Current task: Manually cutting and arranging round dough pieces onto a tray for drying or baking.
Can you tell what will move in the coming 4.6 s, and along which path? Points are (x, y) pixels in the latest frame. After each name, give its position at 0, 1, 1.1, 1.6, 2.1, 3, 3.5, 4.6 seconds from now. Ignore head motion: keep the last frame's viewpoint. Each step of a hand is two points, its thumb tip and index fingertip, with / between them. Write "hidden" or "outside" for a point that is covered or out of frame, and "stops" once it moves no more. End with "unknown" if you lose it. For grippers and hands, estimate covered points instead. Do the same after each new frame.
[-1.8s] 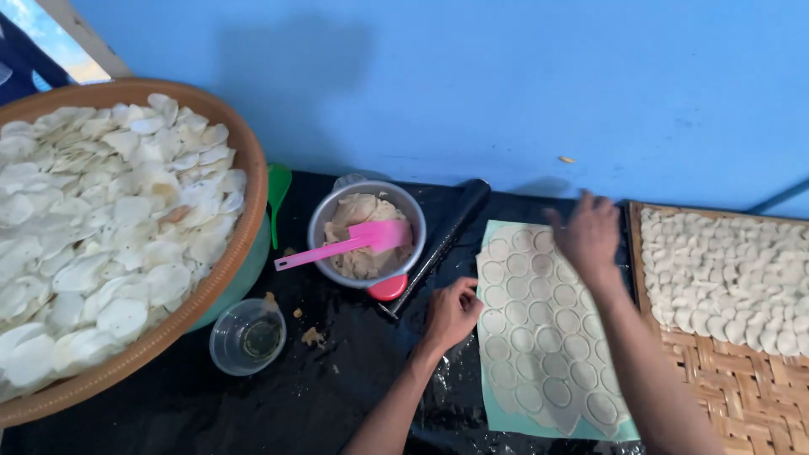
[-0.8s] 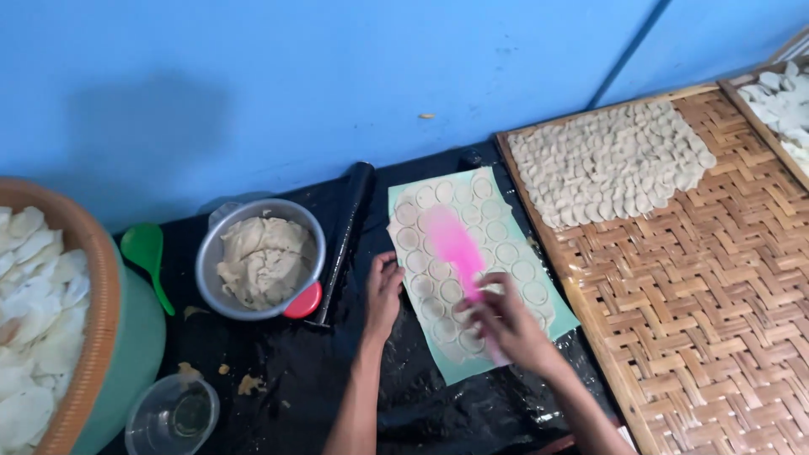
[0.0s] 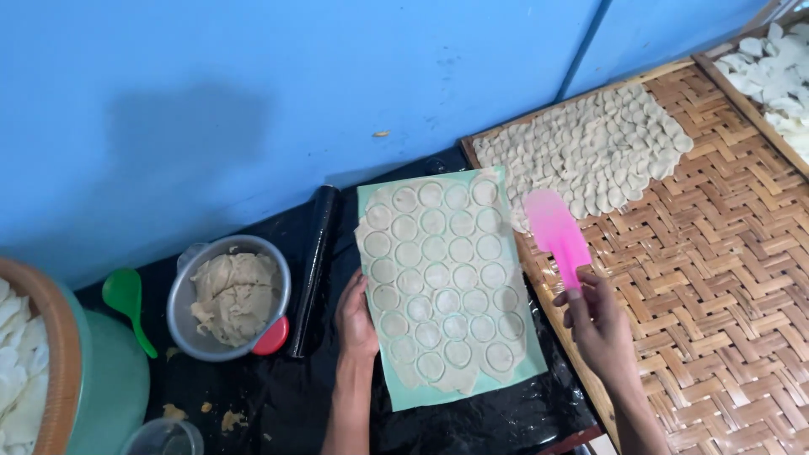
pink spatula: (564, 244) (533, 227) (534, 226) (534, 222) (541, 227) (530, 221) (521, 223) (732, 165)
green sheet with rolled dough: (445, 287) (504, 279) (503, 276) (507, 275) (509, 275) (512, 275) (515, 275) (519, 272)
round dough piece: (404, 200) (487, 197) (487, 194) (488, 196) (491, 197) (487, 198) (476, 196) (706, 128)
round dough piece: (431, 195) hidden hidden hidden hidden hidden hidden (512, 195)
round dough piece: (484, 191) (555, 209) (556, 208) (557, 207) (561, 206) (557, 205) (559, 202) (566, 199)
round dough piece: (458, 197) hidden hidden hidden hidden hidden (535, 197) (543, 196)
round dough piece: (488, 220) hidden hidden hidden hidden hidden (554, 241) (539, 242)
round dough piece: (432, 222) hidden hidden hidden hidden hidden hidden (509, 219)
left hand: (364, 277)/(375, 257) (424, 264)/(439, 248) (425, 264)/(440, 248) (427, 264)/(441, 248) (426, 265)/(441, 249) (431, 266)/(443, 250) (429, 267)/(439, 250) (416, 265)/(427, 247)
right hand: (571, 292)/(573, 277) (546, 267)/(551, 256) (551, 264)/(555, 253) (552, 262)/(557, 249) (560, 266)/(565, 255) (550, 257)/(552, 243) (543, 259)/(539, 255) (727, 197)/(728, 197)

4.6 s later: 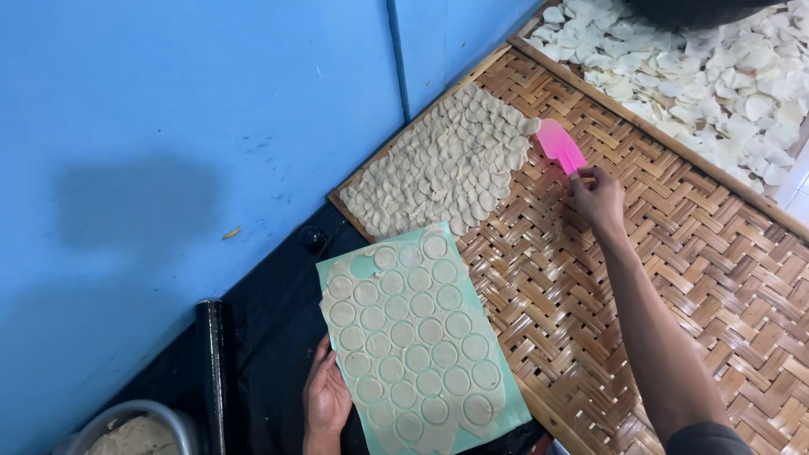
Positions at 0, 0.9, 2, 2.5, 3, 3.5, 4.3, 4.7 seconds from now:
pink spatula: (564, 152) (503, 227) (452, 278) (439, 276) (443, 268) (464, 269) (400, 235) (398, 241)
green sheet with rolled dough: (415, 344) (426, 340) (434, 351) stops
round dough piece: (386, 258) (397, 252) (398, 264) (390, 265) (396, 263) (407, 276) hidden hidden
round dough piece: (435, 245) (447, 245) (452, 253) (449, 252) (449, 250) hidden hidden (450, 249)
round dough piece: (392, 283) (404, 276) (408, 287) stops
left hand: (329, 355)/(336, 329) (338, 341)/(345, 316) (337, 347)/(347, 321) stops
right hand: (574, 176)/(576, 174) (524, 265)/(528, 250) (473, 307)/(478, 291) (467, 307)/(467, 297) (473, 299)/(470, 294) (480, 302)/(492, 287) (416, 267)/(428, 259) (424, 275)/(429, 266)

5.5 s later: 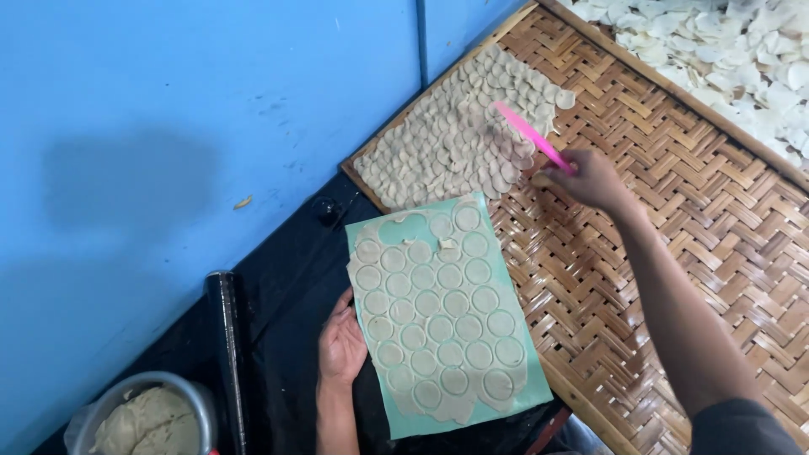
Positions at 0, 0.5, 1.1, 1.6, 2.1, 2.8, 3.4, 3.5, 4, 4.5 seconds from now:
pink spatula: (531, 135) (562, 57) (563, 64) (544, 240) (545, 281) (553, 281) (577, 275) (576, 273) (565, 273) (564, 270)
green sheet with rolled dough: (441, 315) (440, 312) (448, 317) (457, 324) (471, 328) (471, 334) (481, 337) stops
round dough piece: (541, 181) (568, 102) (562, 104) (559, 116) stops
round dough piece: (468, 217) (466, 217) (475, 222) (503, 226) (516, 228) (513, 233) (521, 241) stops
round dough piece: (441, 224) (440, 222) (450, 226) (475, 229) (488, 235) (488, 241) (494, 244) stops
round dough piece: (475, 244) (475, 243) (484, 246) (508, 257) hidden hidden (526, 271) stops
round dough piece: (420, 252) (418, 249) (427, 253) (450, 254) (463, 260) (463, 264) stops
left hand: (345, 311)/(356, 286) (341, 309)/(353, 284) (354, 310)/(363, 284) (374, 300)/(383, 281) (385, 302)/(397, 282) (387, 306)/(401, 284) (393, 311)/(405, 289) stops
right hand: (549, 173)/(551, 170) (574, 97)/(576, 94) (570, 102)/(585, 86) (564, 279)/(568, 270) (562, 321)/(573, 309) (571, 319)/(580, 307) (586, 313)/(598, 303) (585, 311)/(598, 300) (583, 309)/(587, 295) (580, 306)/(584, 298)

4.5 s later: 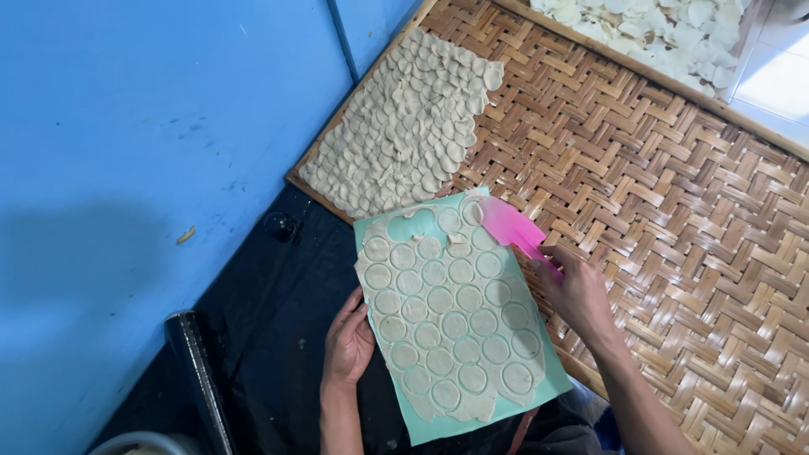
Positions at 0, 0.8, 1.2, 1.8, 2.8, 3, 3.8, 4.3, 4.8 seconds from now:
pink spatula: (518, 231) (514, 231) (503, 232) (521, 192) (525, 111) (530, 139) (451, 234) (456, 238) (451, 244)
green sheet with rolled dough: (453, 313) (450, 310) (448, 312) (448, 311) (449, 312) (442, 309) (424, 323) stops
round dough piece: (473, 212) (470, 210) (463, 214) (481, 167) (483, 101) stops
round dough piece: (449, 220) (447, 217) (444, 218) (445, 221) (443, 222) (433, 221) (398, 242) stops
round dough piece: (484, 238) (480, 236) (480, 237) (481, 239) (479, 240) (471, 238) (441, 250) hidden hidden
round dough piece: (429, 248) (427, 246) (426, 247) (425, 250) (424, 250) (416, 248) (390, 265) stops
left hand: (362, 306)/(371, 281) (359, 303)/(367, 280) (357, 305)/(366, 281) (358, 305)/(368, 282) (360, 305)/(368, 285) (355, 304)/(361, 287) (332, 331)/(335, 309) stops
right hand: (538, 263)/(541, 254) (534, 262)/(538, 249) (528, 262)/(529, 256) (540, 228)/(542, 221) (546, 145)/(549, 130) (548, 180)/(553, 165) (477, 263)/(485, 248) (484, 268)/(490, 254) (478, 270)/(483, 260)

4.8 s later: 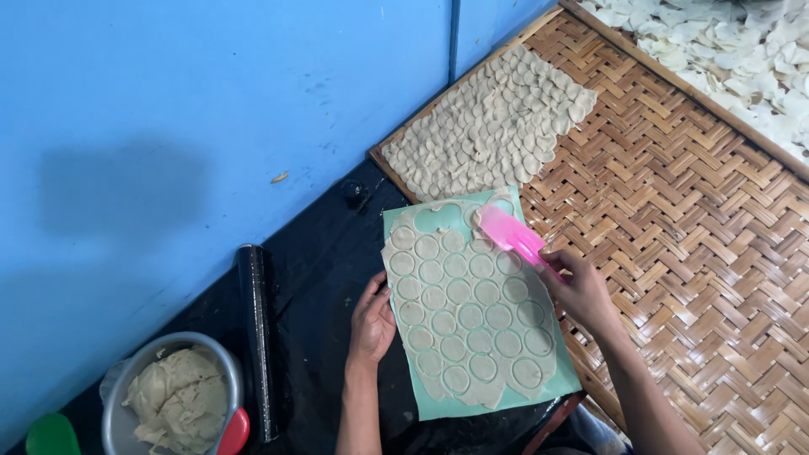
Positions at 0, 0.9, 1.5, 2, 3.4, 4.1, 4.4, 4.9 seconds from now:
pink spatula: (516, 238) (603, 143) (616, 148) (549, 238) (544, 246) (584, 162) (588, 168) (566, 201)
round dough piece: (478, 219) (579, 118) (574, 125) stops
round dough piece: hidden (511, 237) (508, 238) (508, 239) (507, 230) (552, 138) (554, 145) (554, 145)
right hand: (539, 268)/(543, 260) (607, 174)/(612, 171) (626, 179)/(636, 173) (568, 273)/(577, 262) (573, 282)/(567, 281) (599, 194)/(597, 192) (602, 196)/(604, 195) (586, 235)/(588, 226)

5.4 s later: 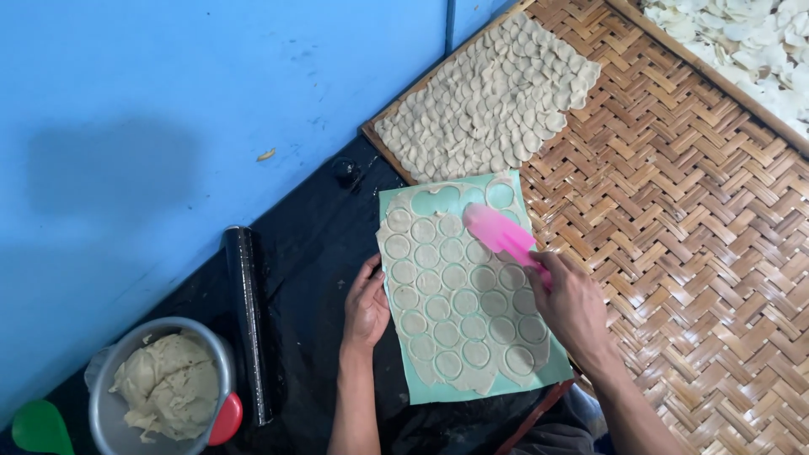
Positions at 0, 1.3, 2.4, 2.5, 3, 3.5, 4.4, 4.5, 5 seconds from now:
pink spatula: (506, 238) (502, 231) (489, 245) (493, 242) (493, 245) (492, 252) (510, 218) (506, 219) (483, 228)
right hand: (529, 270)/(536, 259) (523, 265)/(531, 253) (522, 272)/(516, 276) (522, 270)/(516, 275) (520, 278)/(523, 263) (522, 283)/(522, 265) (531, 249)/(537, 236) (533, 249)/(540, 237) (506, 253)/(515, 246)

